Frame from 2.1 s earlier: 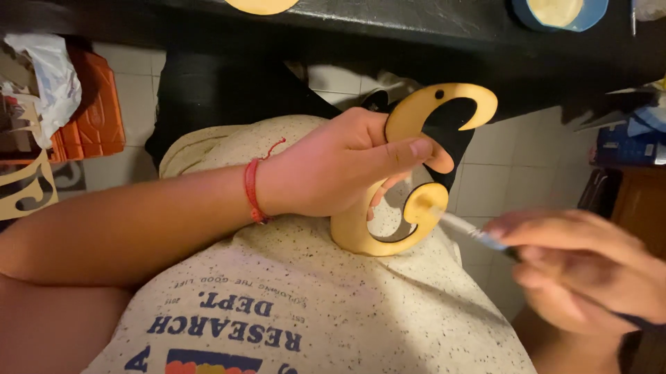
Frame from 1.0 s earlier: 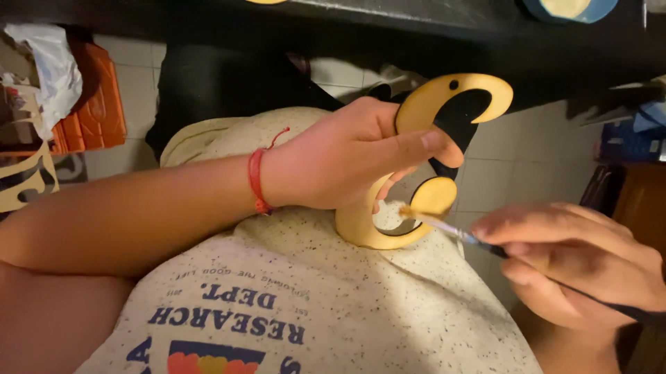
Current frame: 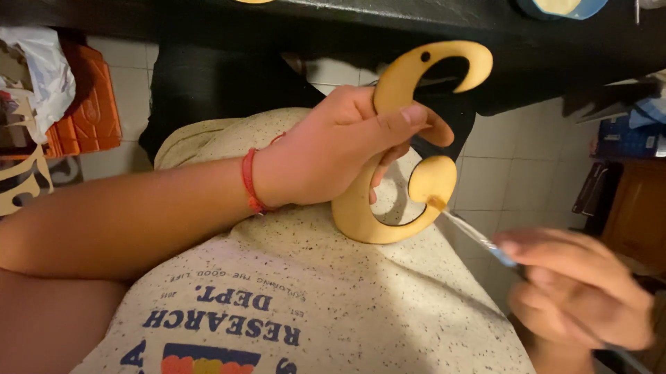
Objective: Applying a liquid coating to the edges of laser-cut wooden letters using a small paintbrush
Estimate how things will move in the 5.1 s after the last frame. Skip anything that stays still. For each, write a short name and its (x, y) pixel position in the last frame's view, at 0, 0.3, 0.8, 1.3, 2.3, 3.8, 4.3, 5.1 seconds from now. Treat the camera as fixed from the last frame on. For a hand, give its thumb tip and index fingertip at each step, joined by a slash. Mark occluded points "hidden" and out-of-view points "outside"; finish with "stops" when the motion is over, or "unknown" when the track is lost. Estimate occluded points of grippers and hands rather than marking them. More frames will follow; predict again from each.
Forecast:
wooden letter E with hole: (387, 140) (386, 135) (388, 134) (389, 139) (396, 153) (401, 152) (425, 15) outside
black-handled flat paintbrush: (536, 283) (559, 270) (572, 281) (605, 255) (593, 211) (644, 187) outside outside
small blue bowl: (561, 3) (561, 3) (561, 3) (561, 3) (561, 3) (561, 3) (561, 3) outside
left hand: (422, 107)/(408, 160) (415, 96)/(443, 136) (420, 105)/(444, 138) (426, 109)/(449, 145) (429, 122)/(450, 158) (430, 123)/(458, 119) (421, 7)/outside outside
right hand: (522, 281)/(528, 259) (526, 264)/(540, 260) (583, 263)/(554, 254) (637, 274)/(604, 274) (581, 220)/(584, 224) (647, 208)/(644, 195) (631, 91)/(620, 72) outside

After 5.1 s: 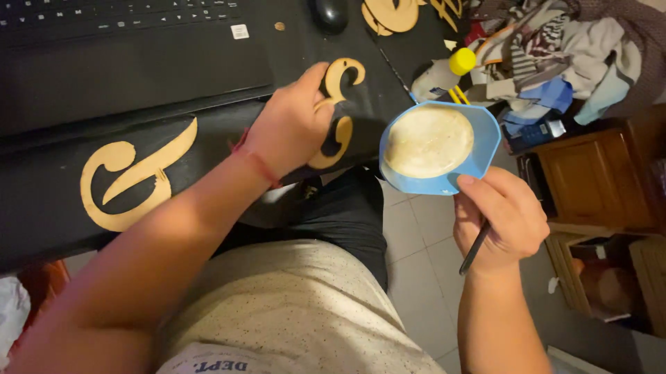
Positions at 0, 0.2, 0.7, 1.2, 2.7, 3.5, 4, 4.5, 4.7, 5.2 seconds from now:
black-handled flat paintbrush: (482, 235) (491, 254) (467, 285) (446, 275) (515, 226) (650, 220) (615, 221) (459, 282) (471, 291) (483, 279)
small blue bowl: (439, 148) (440, 156) (404, 197) (420, 219) (390, 194) (309, 186) (339, 200) (362, 214) (365, 219) (365, 227)
left hand: (322, 108)/(328, 86) (336, 108)/(330, 88) (392, 265)/(391, 152) (406, 259)/(424, 211) (373, 198)/(398, 202) (318, 219)/(300, 164) (346, 248)/(330, 170) (360, 256)/(351, 182) (358, 262)/(349, 188) (354, 253)/(355, 205)
right hand: (473, 180)/(465, 179) (478, 192)/(472, 196) (451, 218)/(441, 221) (414, 236)/(421, 222) (515, 226)/(507, 217) (653, 198)/(643, 198) (634, 235)/(615, 219) (417, 254)/(414, 241) (431, 267)/(428, 258) (443, 246)/(440, 245)

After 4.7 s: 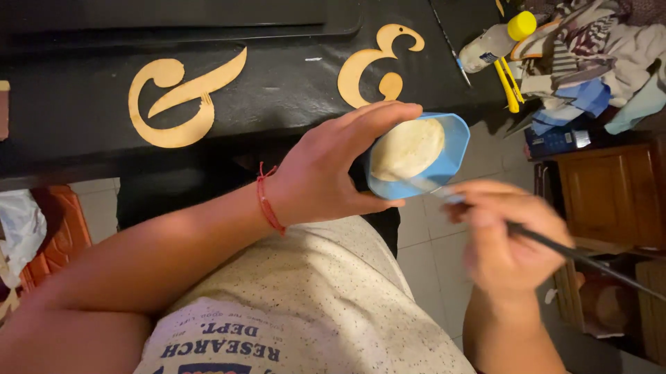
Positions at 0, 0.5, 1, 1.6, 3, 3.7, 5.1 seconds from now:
black-handled flat paintbrush: (520, 231) (535, 221) (483, 178) (485, 120) (459, 60) (465, 84) (454, 118)
small blue bowl: (418, 155) (416, 165) (424, 168) (337, 179) (347, 143) (348, 151) (359, 161)
left hand: (399, 202)/(413, 114) (394, 195)/(417, 132) (416, 183)/(433, 146) (334, 215)/(347, 144) (346, 181)/(353, 113) (345, 181)/(349, 124) (353, 186)/(366, 133)
right hand: (482, 205)/(477, 200) (496, 187)/(491, 188) (494, 168)/(486, 184) (480, 115)/(478, 114) (414, 56)/(420, 71) (464, 75)/(474, 80) (424, 100)/(430, 109)

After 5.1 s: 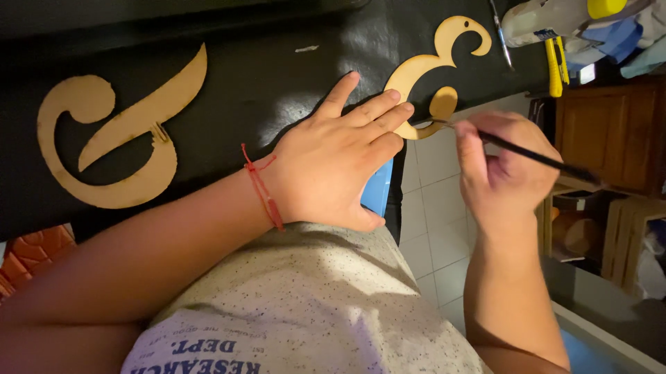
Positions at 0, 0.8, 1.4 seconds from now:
black-handled flat paintbrush: (510, 146) (483, 140) (585, 134)
right hand: (469, 117)/(475, 127) (445, 123)/(454, 128) (574, 117)/(578, 125)

